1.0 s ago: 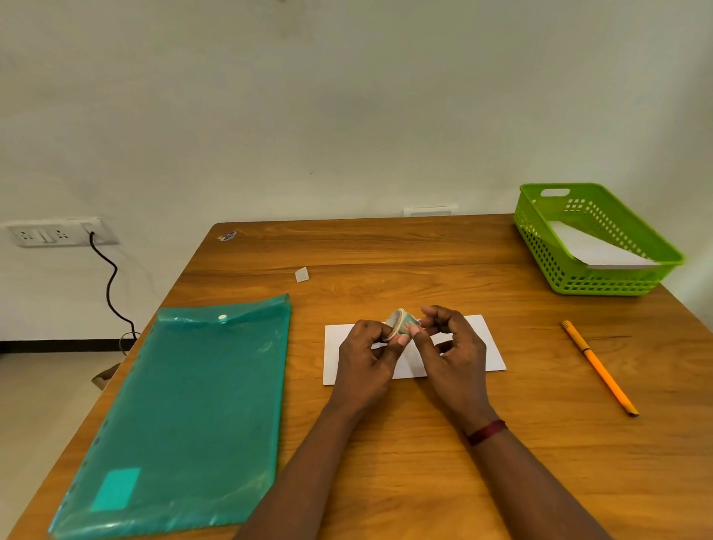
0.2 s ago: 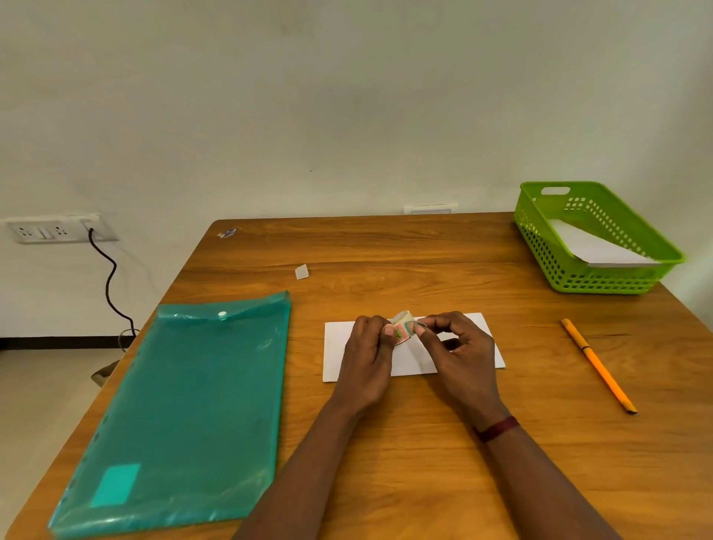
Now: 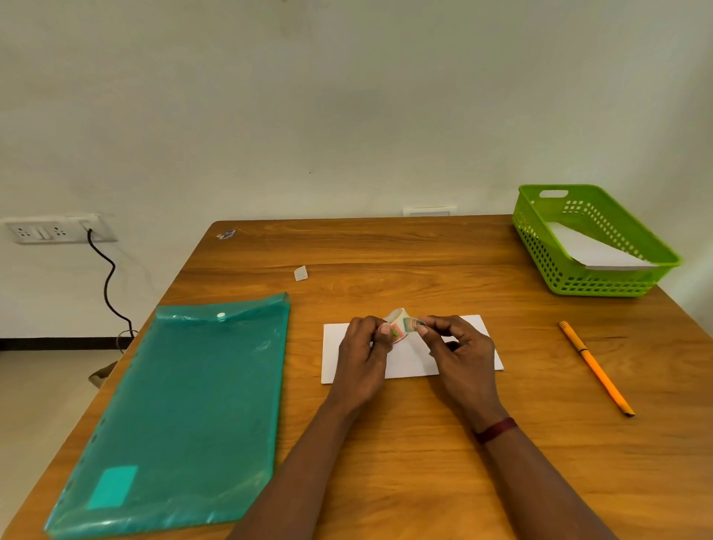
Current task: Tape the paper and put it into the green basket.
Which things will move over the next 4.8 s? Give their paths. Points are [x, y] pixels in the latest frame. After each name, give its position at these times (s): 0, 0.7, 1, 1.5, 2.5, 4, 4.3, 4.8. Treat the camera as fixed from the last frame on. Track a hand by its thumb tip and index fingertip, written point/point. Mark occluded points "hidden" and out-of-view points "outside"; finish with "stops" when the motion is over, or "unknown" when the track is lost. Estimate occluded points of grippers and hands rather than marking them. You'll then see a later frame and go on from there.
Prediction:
roll of printed tape: [398, 325] [325, 290] stops
small piece of printed tape: [411, 324] [411, 329] [411, 333] [444, 332] [474, 320] stops
left hand: [388, 325]/[393, 333] [320, 295]/[315, 284] [317, 300]/[312, 283] [414, 329]/[414, 316] [482, 349]/[474, 318] [479, 353]/[475, 323] [480, 352]/[475, 322] [421, 316]/[433, 295]
right hand: [422, 328]/[419, 320] [423, 334]/[422, 317] [426, 333]/[418, 324] [465, 327]/[454, 321] [479, 311]/[468, 314] [485, 342]/[477, 320] [484, 339]/[480, 322] [472, 343]/[457, 317]

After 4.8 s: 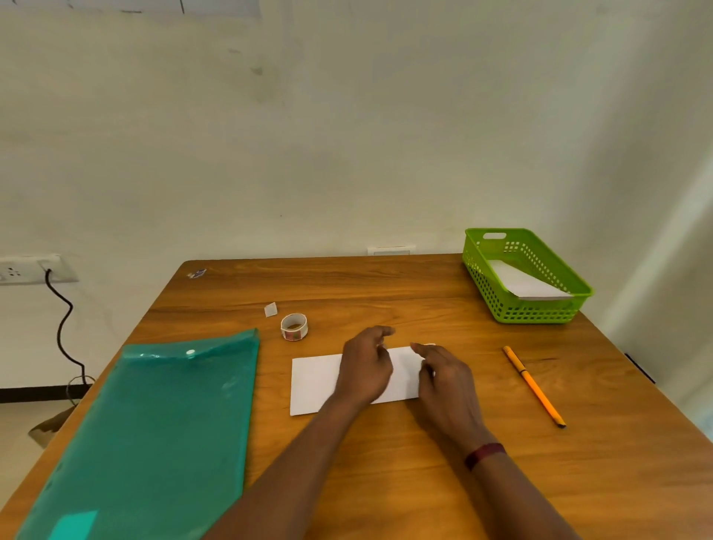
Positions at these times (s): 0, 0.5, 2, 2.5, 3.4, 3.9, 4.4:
small piece of printed tape: [430, 349] [428, 348] [390, 286] [442, 252] [502, 243] hidden hidden
white paper envelope: [370, 376] [369, 376] [409, 341] [475, 306] [535, 269] [520, 270] [523, 274]
left hand: [382, 345]/[393, 326] [333, 366]/[316, 348] [390, 356]/[384, 361] [470, 349]/[460, 330] [535, 286]/[516, 281] [520, 285]/[502, 279] [522, 279]/[500, 276]
right hand: [428, 369]/[414, 345] [342, 390]/[347, 365] [438, 357]/[432, 362] [518, 314]/[514, 334] [569, 272]/[573, 287] [552, 268]/[558, 278] [554, 264]/[561, 286]

